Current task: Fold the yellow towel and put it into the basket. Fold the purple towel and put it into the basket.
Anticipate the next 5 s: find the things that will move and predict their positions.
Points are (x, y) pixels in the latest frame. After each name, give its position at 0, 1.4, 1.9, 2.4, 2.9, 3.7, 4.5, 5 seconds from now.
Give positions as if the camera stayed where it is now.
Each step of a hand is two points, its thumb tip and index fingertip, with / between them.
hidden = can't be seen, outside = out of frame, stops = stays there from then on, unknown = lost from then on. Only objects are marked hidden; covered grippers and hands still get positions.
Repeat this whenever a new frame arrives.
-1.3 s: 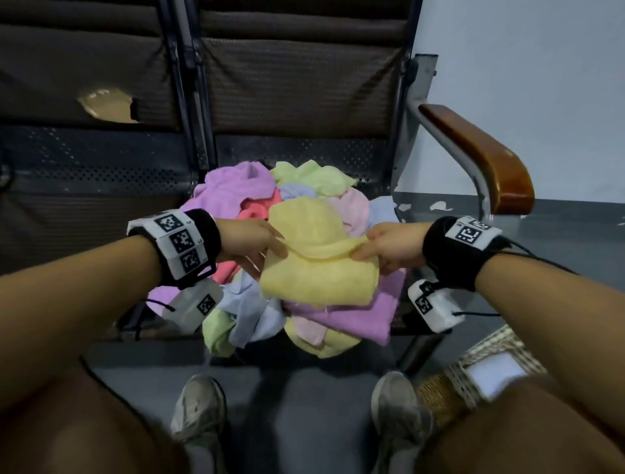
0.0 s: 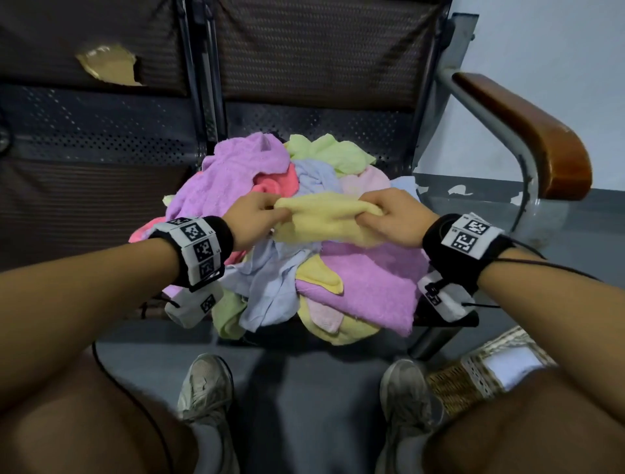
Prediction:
yellow towel: (326, 218) (505, 249) (586, 421) (539, 432) (597, 444) hidden hidden hidden
purple towel: (230, 179) (230, 179) (230, 179) (230, 179) (230, 179) (230, 179) (228, 162) (289, 186)
left hand: (291, 214)/(289, 223) (475, 278)/(456, 251) (571, 418)/(542, 405) (538, 433)/(506, 406) (588, 360)/(579, 364) (270, 225)/(257, 190) (282, 191)/(284, 195) (282, 152)/(280, 168)
right hand: (361, 215)/(362, 221) (519, 209)/(501, 204) (609, 408)/(596, 401) (553, 417)/(550, 422) (582, 353)/(571, 359) (321, 228)/(314, 224) (283, 200)/(273, 173) (334, 208)/(353, 207)

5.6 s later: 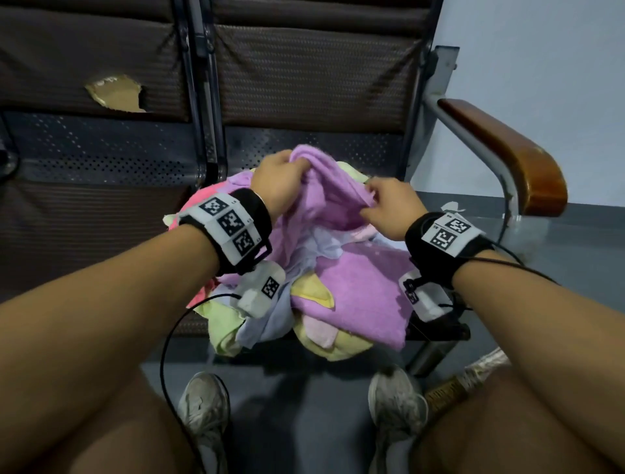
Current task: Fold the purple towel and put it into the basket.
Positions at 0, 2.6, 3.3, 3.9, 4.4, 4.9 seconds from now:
purple towel: (317, 195) (302, 228) (298, 223) (326, 159) (330, 193) (347, 216)
left hand: (304, 162)/(315, 170) (224, 178)/(232, 164) (221, 173)/(228, 172) (206, 34)/(218, 56) (250, 29)/(258, 61) (313, 93)/(321, 88)
right hand: (360, 209)/(363, 205) (375, 219)/(367, 221) (401, 211)/(378, 213) (435, 70)/(435, 109) (405, 70)/(398, 95) (382, 128)/(382, 110)

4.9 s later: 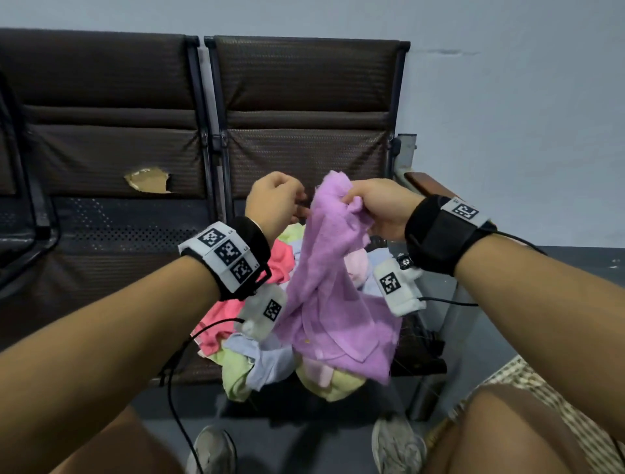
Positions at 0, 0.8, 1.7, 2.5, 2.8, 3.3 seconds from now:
purple towel: (329, 274) (334, 159) (333, 287) (325, 281) (327, 290) (327, 305)
left hand: (301, 192)/(306, 189) (306, 113)/(311, 109) (304, 257)/(304, 263) (301, 303)/(306, 286) (300, 274)/(295, 283) (303, 279)/(289, 318)
right hand: (350, 211)/(347, 202) (367, 134)/(374, 133) (364, 273)/(366, 279) (352, 305)/(345, 293) (358, 287)/(365, 294) (359, 295)/(366, 303)

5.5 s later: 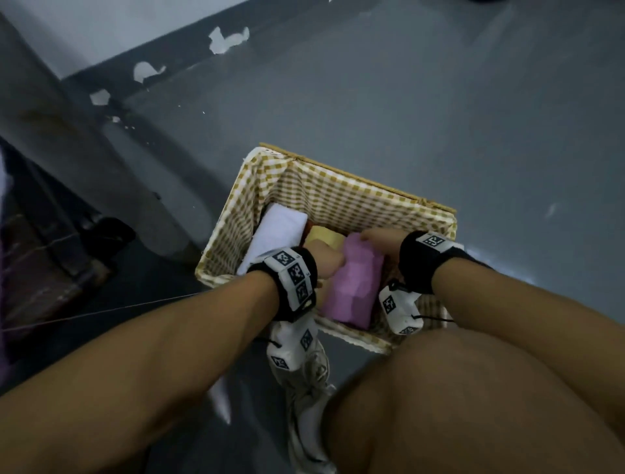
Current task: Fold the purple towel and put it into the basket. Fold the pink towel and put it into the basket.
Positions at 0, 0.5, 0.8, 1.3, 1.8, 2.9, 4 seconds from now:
purple towel: (353, 281) (309, 323) hidden hidden hidden hidden hidden
left hand: (342, 259)/(338, 263) (59, 176)/(63, 191) outside outside outside outside outside
right hand: (355, 239)/(360, 249) (58, 173)/(84, 197) outside outside outside outside outside

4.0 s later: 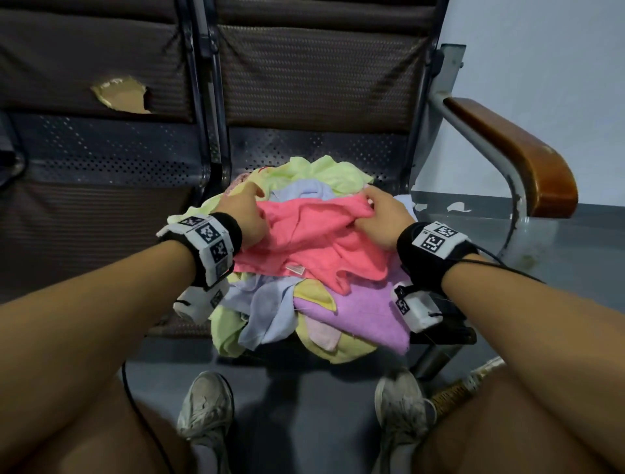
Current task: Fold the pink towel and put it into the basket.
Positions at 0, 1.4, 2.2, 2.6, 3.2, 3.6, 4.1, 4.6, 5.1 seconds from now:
bright pink towel: (312, 239) (309, 213) (310, 191) (314, 215) (310, 219) (316, 191) (320, 168) (335, 183) (339, 192)
left hand: (264, 221)/(261, 198) (283, 153)/(282, 161) (257, 136)/(271, 129) (231, 153)/(241, 135) (202, 169)/(223, 155) (198, 122)/(216, 140) (216, 28)/(210, 31) (254, 8)/(264, 47) (299, 108)/(313, 88)
right hand: (357, 218)/(356, 209) (361, 204)/(331, 211) (346, 176)/(345, 197) (332, 172)/(358, 190) (370, 201)/(372, 214) (426, 158)/(402, 142) (485, 71)/(473, 81) (408, 59)/(403, 82) (389, 119)/(352, 110)

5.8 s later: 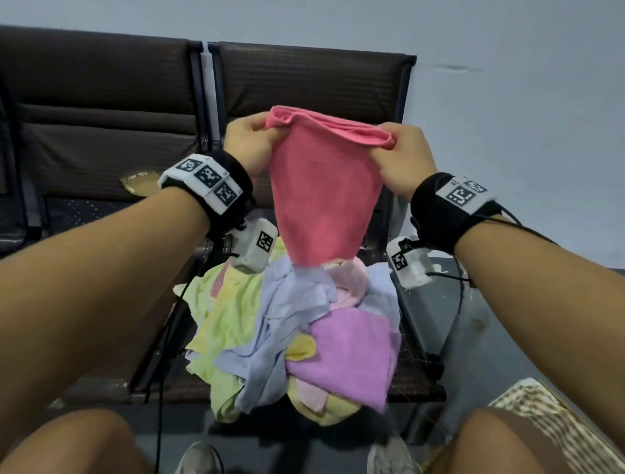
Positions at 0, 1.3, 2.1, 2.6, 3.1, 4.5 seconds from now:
bright pink towel: (325, 184) (309, 305) (310, 308) (312, 321) (329, 308) (508, 462)
left hand: (288, 130)/(293, 125) (271, 271)/(271, 261) (283, 304)/(277, 309) (284, 301)/(268, 336) (315, 282)/(306, 268) (496, 457)/(485, 443)
right hand: (369, 143)/(357, 144) (330, 266)/(328, 253) (340, 302)/(342, 310) (332, 303)/(335, 305) (310, 290)/(311, 278) (517, 450)/(517, 448)

